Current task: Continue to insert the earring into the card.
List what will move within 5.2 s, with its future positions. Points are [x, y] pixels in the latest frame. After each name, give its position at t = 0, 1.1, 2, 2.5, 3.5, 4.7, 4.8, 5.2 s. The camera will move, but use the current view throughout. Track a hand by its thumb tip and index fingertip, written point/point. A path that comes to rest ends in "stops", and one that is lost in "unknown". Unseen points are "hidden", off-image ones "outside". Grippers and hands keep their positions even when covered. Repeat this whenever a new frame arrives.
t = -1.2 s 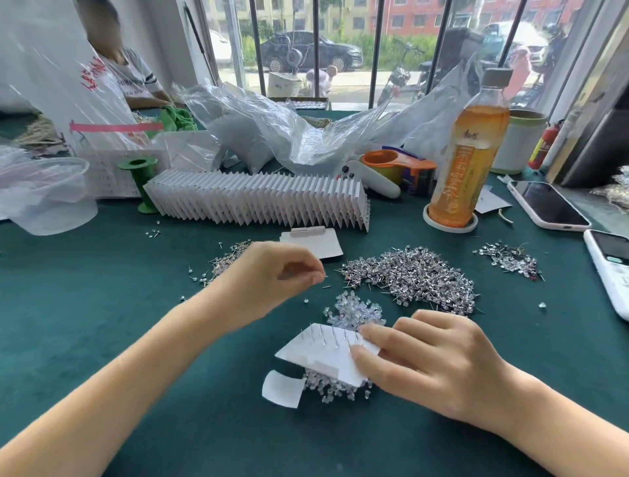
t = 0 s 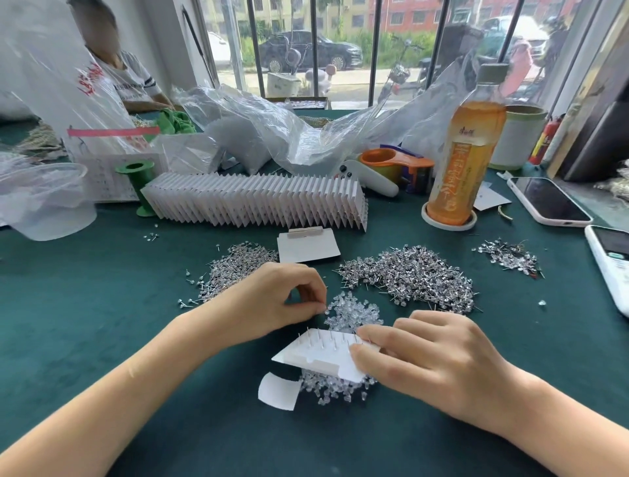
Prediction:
white card with stud earrings: [324, 355] [324, 362] [331, 365] [323, 364] [381, 210] [366, 198] stops
left hand: [321, 311]/[324, 306] [366, 343]/[369, 325] [367, 342]/[370, 330] [369, 352]/[374, 338] [371, 201]/[368, 208] [304, 232]/[298, 235] [302, 250]/[297, 243] [298, 253]/[294, 256]
right hand: [368, 336]/[358, 339] [370, 333]/[352, 344] [371, 333]/[355, 340] [373, 343]/[353, 350] [394, 190]/[382, 182] [370, 203]/[370, 207] [349, 231]/[347, 225] [318, 251]/[332, 252]

